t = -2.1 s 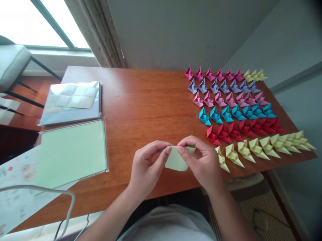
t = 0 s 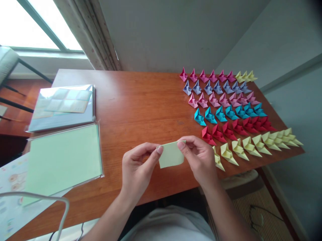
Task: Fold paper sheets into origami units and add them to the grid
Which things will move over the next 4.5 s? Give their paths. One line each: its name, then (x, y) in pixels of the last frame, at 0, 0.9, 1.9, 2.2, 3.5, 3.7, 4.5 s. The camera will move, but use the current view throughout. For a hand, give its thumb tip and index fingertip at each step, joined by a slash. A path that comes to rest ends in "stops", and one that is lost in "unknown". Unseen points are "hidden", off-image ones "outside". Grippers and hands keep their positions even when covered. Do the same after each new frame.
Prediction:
light green folded origami paper: (171, 155) (172, 160) (163, 155) (159, 153) (161, 151) (162, 153) (165, 162)
left hand: (164, 149)/(163, 152) (163, 151)/(163, 153) (151, 146)/(151, 147) (148, 146)/(147, 146) (152, 145)/(152, 146) (148, 144)/(155, 145) (155, 153)/(157, 148)
right hand: (179, 143)/(177, 145) (181, 143)/(179, 148) (171, 151)/(172, 160) (169, 153)/(169, 162) (172, 150)/(180, 164) (175, 151)/(183, 165) (177, 155)/(185, 171)

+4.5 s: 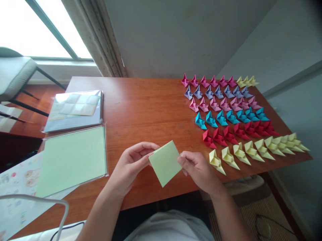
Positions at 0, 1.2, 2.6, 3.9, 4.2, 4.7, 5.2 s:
light green folded origami paper: (166, 163) (160, 168) (163, 159) (159, 162) (159, 162) (159, 160) (162, 161)
left hand: (157, 154)/(158, 150) (155, 151)/(159, 152) (152, 163)/(157, 149) (151, 163)/(158, 150) (152, 163)/(157, 151) (152, 170)/(161, 159) (156, 184)/(161, 161)
right hand: (178, 157)/(185, 172) (160, 174)/(160, 149) (173, 152)/(169, 149) (172, 170)/(161, 166) (172, 170)/(162, 165) (172, 171)/(162, 164) (163, 148)/(165, 150)

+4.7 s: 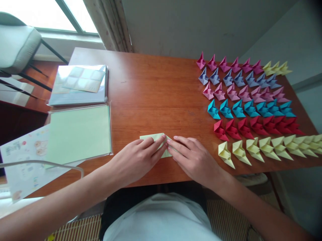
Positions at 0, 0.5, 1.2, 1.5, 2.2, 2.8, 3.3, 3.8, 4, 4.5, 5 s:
light green folded origami paper: (164, 145) (167, 146) (168, 146) (168, 146) (168, 145) (169, 136) (175, 148) (172, 141) stops
left hand: (156, 154)/(165, 145) (159, 168)/(165, 147) (158, 167)/(166, 147) (158, 166)/(166, 147) (165, 164)/(167, 142) (175, 145)/(173, 144) (166, 151)/(161, 159) (156, 144)/(164, 134) (154, 145)/(164, 134) (159, 146)/(164, 133) (160, 146)/(164, 133)
right hand: (176, 157)/(166, 150) (168, 133)/(171, 136) (181, 145)/(188, 145) (194, 152)/(194, 149) (180, 150)/(181, 152) (180, 159)/(173, 155) (194, 141)/(198, 124) (185, 136)/(185, 128) (185, 137)/(184, 130) (185, 137)/(183, 135) (183, 136)/(181, 135)

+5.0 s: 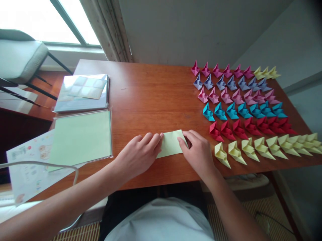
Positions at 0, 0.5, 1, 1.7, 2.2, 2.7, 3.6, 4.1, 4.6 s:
left hand: (159, 148)/(162, 135) (156, 148)/(163, 137) (154, 147)/(162, 137) (154, 147)/(163, 136) (158, 151)/(167, 144) (157, 151)/(167, 143) (156, 157)/(168, 146) (161, 160)/(169, 146) (162, 159)/(169, 146)
right hand: (180, 138)/(179, 137) (178, 144)/(171, 138) (176, 155)/(168, 150) (177, 155)/(168, 151) (176, 154)/(167, 151) (176, 154)/(168, 151) (171, 135)/(174, 136) (172, 138)/(179, 139) (190, 153)/(194, 154)

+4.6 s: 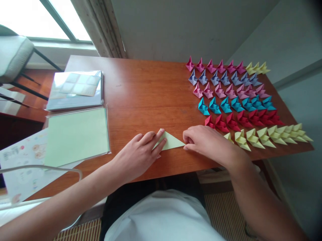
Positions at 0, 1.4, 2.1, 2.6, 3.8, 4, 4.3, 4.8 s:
light green folded origami paper: (169, 141) (167, 138) (166, 132) (166, 132) (172, 137) stops
left hand: (160, 153)/(166, 141) (161, 133)/(160, 132) (154, 128)/(158, 126) (155, 127)/(158, 124) (162, 130)/(167, 129) (162, 131)/(167, 130) (163, 131)/(166, 134) (160, 131)/(163, 129)
right hand: (187, 146)/(190, 146) (192, 129)/(188, 127) (173, 146)/(166, 145) (172, 150)/(168, 150) (183, 126)/(175, 124) (183, 126)/(175, 122) (183, 127)/(175, 123) (180, 129)/(173, 129)

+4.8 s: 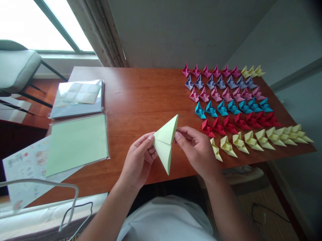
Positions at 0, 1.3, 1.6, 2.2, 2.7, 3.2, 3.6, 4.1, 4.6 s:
light green folded origami paper: (166, 143) (171, 140) (169, 142) (167, 143) (168, 143) (170, 140) (167, 148) (165, 151) (168, 152)
left hand: (156, 136)/(159, 134) (177, 156)/(169, 131) (177, 155)/(170, 133) (174, 154)/(170, 136) (173, 154)/(171, 136) (170, 149)/(164, 136) (161, 148)/(165, 135) (159, 140)/(165, 133) (171, 149)/(168, 148)
right hand: (175, 134)/(168, 134) (171, 135)/(171, 138) (167, 139)/(170, 138) (167, 144)/(169, 135) (168, 145)/(170, 137) (177, 141)/(169, 131) (174, 142)/(166, 137) (180, 148)/(164, 141) (183, 151)/(172, 142)

